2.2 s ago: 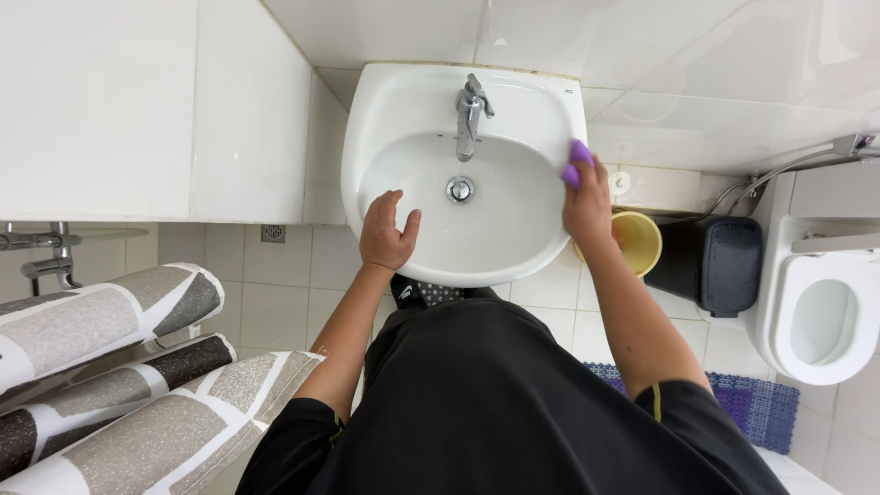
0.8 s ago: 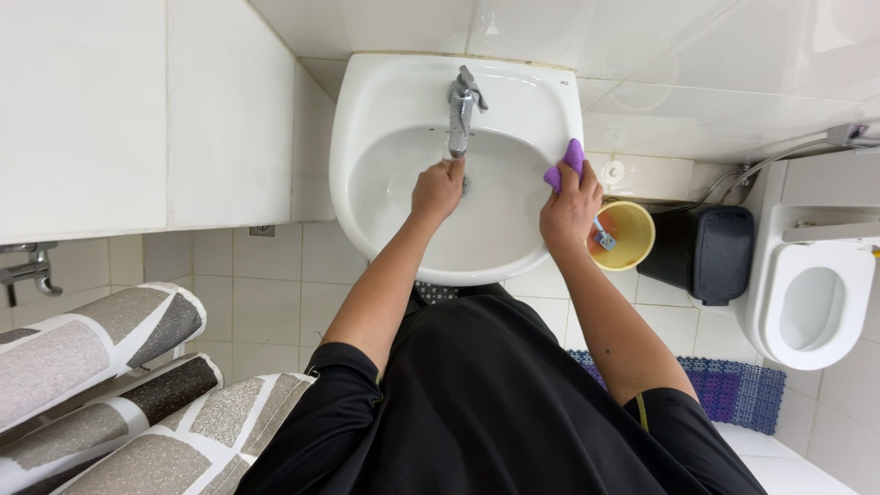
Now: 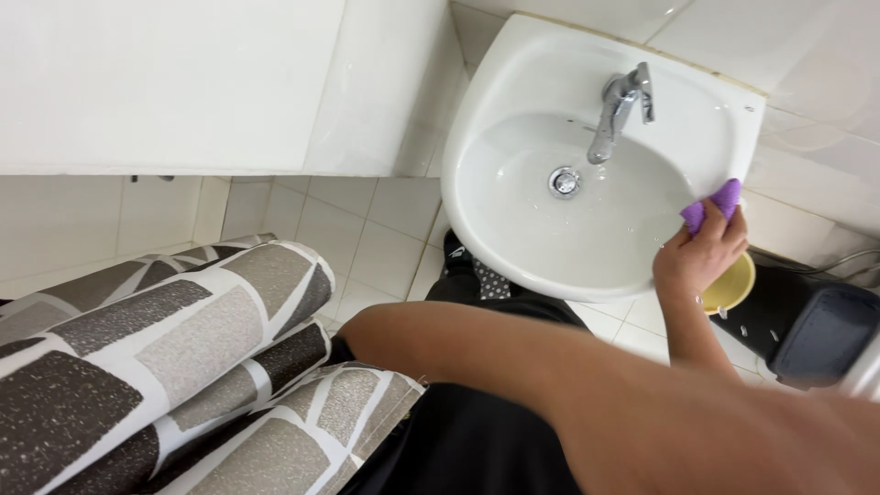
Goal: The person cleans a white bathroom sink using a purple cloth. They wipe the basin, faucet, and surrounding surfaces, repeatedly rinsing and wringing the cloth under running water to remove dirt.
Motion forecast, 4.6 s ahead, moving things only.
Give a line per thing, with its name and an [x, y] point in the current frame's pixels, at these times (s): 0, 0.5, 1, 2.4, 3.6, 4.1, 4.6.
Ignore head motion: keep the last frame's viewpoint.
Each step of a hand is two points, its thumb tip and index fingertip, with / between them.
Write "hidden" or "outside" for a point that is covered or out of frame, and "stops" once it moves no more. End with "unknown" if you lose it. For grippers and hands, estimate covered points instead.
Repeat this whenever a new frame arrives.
purple cloth: [712, 206] [709, 203] [711, 207] [492, 241] [584, 255] [648, 235] [607, 263]
left hand: [691, 314]/[741, 308] [739, 356]/[799, 336] [703, 361]/[753, 329] [510, 206]/[501, 189] stops
right hand: [693, 230]/[705, 203] [688, 229]/[701, 205] [686, 226]/[705, 204] [483, 257]/[482, 236] [546, 264]/[553, 255] [622, 270]/[625, 255] [588, 285]/[576, 272]

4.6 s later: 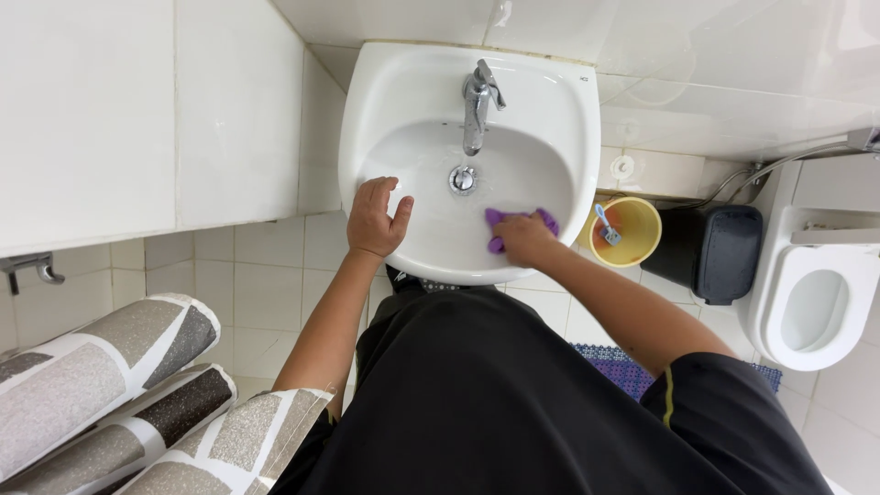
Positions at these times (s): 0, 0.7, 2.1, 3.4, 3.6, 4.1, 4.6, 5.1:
purple cloth: [520, 227] [478, 151] [380, 148] [400, 74] [416, 69] [378, 99] [370, 86] [429, 247]
left hand: [411, 196]/[395, 182] [411, 194]/[396, 181] [403, 203]/[371, 164] [394, 195]/[367, 159] [390, 193]/[364, 158] [394, 194]/[369, 160] [397, 199]/[367, 160] [430, 216]/[421, 192]
right hand: [509, 251]/[497, 243] [469, 171]/[465, 168] [364, 169]/[365, 150] [386, 69]/[367, 43] [411, 62]/[412, 40] [380, 130]/[362, 101] [367, 114]/[367, 77] [421, 253]/[418, 245]

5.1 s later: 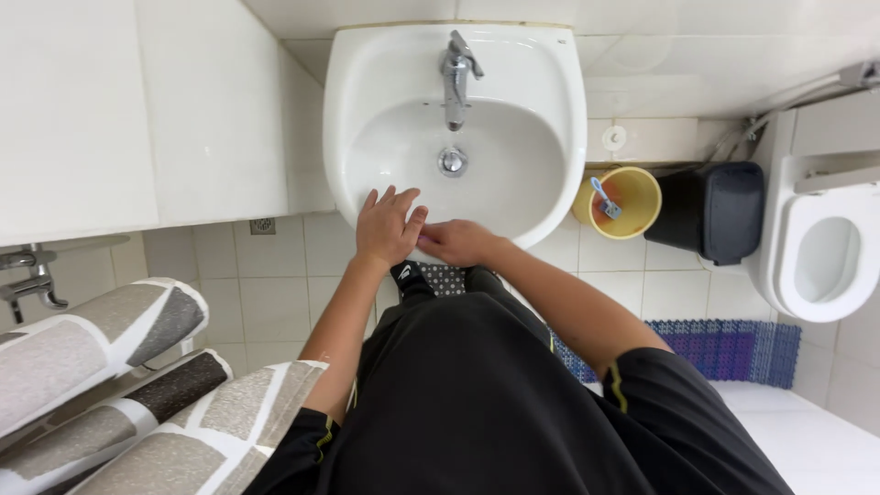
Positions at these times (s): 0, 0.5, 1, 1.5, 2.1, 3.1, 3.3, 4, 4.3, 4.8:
purple cloth: [429, 239] [556, 155] [555, 64] [551, 86] [551, 86] [510, 190] [448, 207] [539, 201] [546, 184] [541, 119]
left hand: [425, 206]/[414, 184] [467, 151]/[460, 139] [450, 143]/[444, 171] [467, 131]/[466, 133] [420, 188]/[409, 188] [402, 184]/[391, 168] [401, 184]/[390, 170] [401, 180]/[392, 167] [407, 181]/[396, 169] [413, 185]/[397, 176]
right hand: [421, 245]/[418, 238] [543, 183]/[541, 169] [531, 85]/[535, 57] [545, 121]/[543, 88] [552, 111]/[548, 76] [494, 205]/[490, 190] [420, 212]/[430, 189] [523, 213]/[536, 210] [537, 185]/[553, 191] [528, 131]/[553, 120]

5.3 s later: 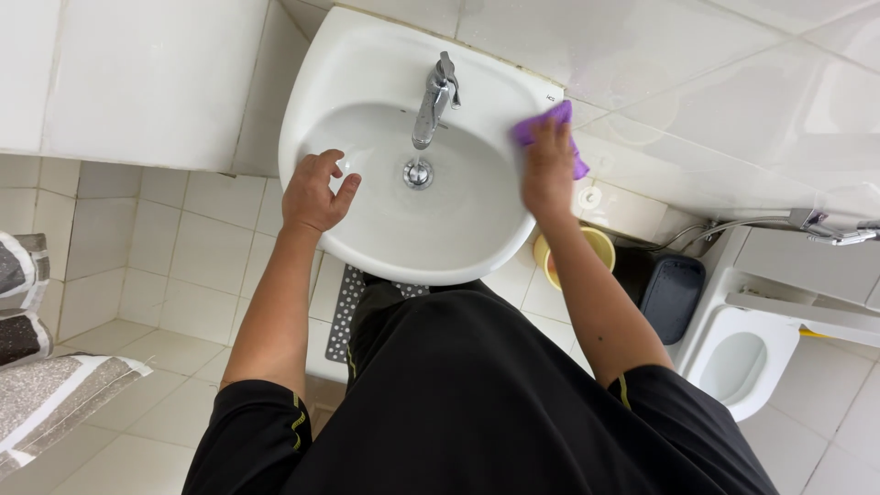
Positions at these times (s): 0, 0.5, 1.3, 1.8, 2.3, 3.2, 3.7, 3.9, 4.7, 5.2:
purple cloth: [550, 136] [499, 100] [515, 117] [428, 247] [312, 97] [359, 63] [322, 202] [382, 240] [500, 179] [500, 181]
left hand: [360, 176]/[341, 159] [362, 182]/[341, 163] [354, 184]/[338, 166] [332, 176]/[322, 151] [244, 201]/[240, 170] [287, 194]/[291, 172] [286, 165]/[292, 146] [332, 189]/[334, 170] [406, 150]/[399, 129] [403, 170]/[395, 197]
right hand: [537, 143]/[556, 117] [485, 124]/[478, 101] [478, 155]/[502, 101] [394, 259]/[394, 253] [256, 117]/[278, 78] [310, 54]/[338, 18] [285, 242]/[285, 200] [359, 258]/[360, 239] [485, 219]/[483, 200] [480, 219]/[480, 202]

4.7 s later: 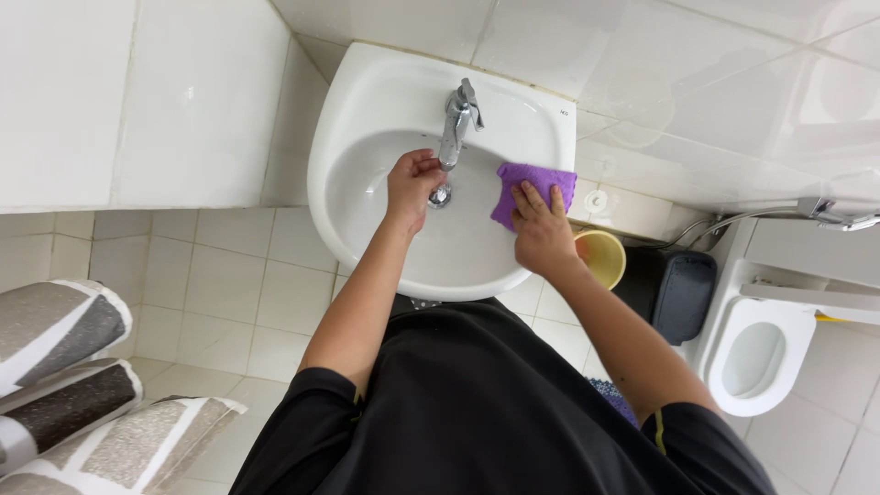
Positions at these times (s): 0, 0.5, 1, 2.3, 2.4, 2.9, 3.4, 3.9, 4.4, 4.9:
purple cloth: [533, 193] [533, 195] [548, 194] [540, 199] [537, 205] [527, 148] [532, 131] [545, 166] [558, 144] [449, 197]
left hand: [441, 171]/[433, 151] [444, 192]/[436, 217] [517, 272]/[520, 266] [482, 254]/[471, 244] [470, 207]/[460, 208] [436, 177]/[440, 186] [407, 223]/[395, 221] stops
right hand: [522, 232]/[516, 213] [516, 232]/[513, 215] [526, 232]/[525, 217] [521, 235]/[520, 222] [520, 244]/[520, 232] [511, 184]/[495, 154] [505, 147]/[533, 111] [528, 191]/[550, 153] [543, 167]/[572, 136] [457, 187]/[468, 163]

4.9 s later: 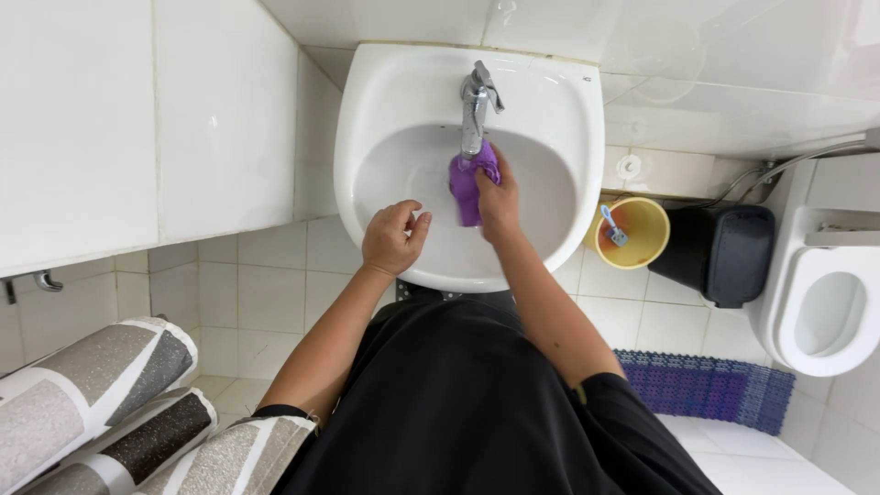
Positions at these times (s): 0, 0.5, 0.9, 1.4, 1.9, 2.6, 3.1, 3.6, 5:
purple cloth: [472, 182] [483, 172] [544, 148] [579, 52] outside [554, 21] [559, 17] [580, 69] [561, 99]
left hand: [428, 216]/[418, 210] [496, 198]/[475, 160] [558, 136]/[559, 143] [600, 29]/[554, 9] outside outside/[550, 9] outside [549, 73]/[531, 2] [438, 225]/[423, 206]
right hand: [479, 170]/[486, 145] [518, 156]/[477, 155] [548, 187]/[552, 144] [590, 88]/[600, 51] [548, 34]/[551, 18] [529, 31]/[548, 34] [549, 53]/outside [613, 55]/[589, 58] [526, 127]/[539, 80]

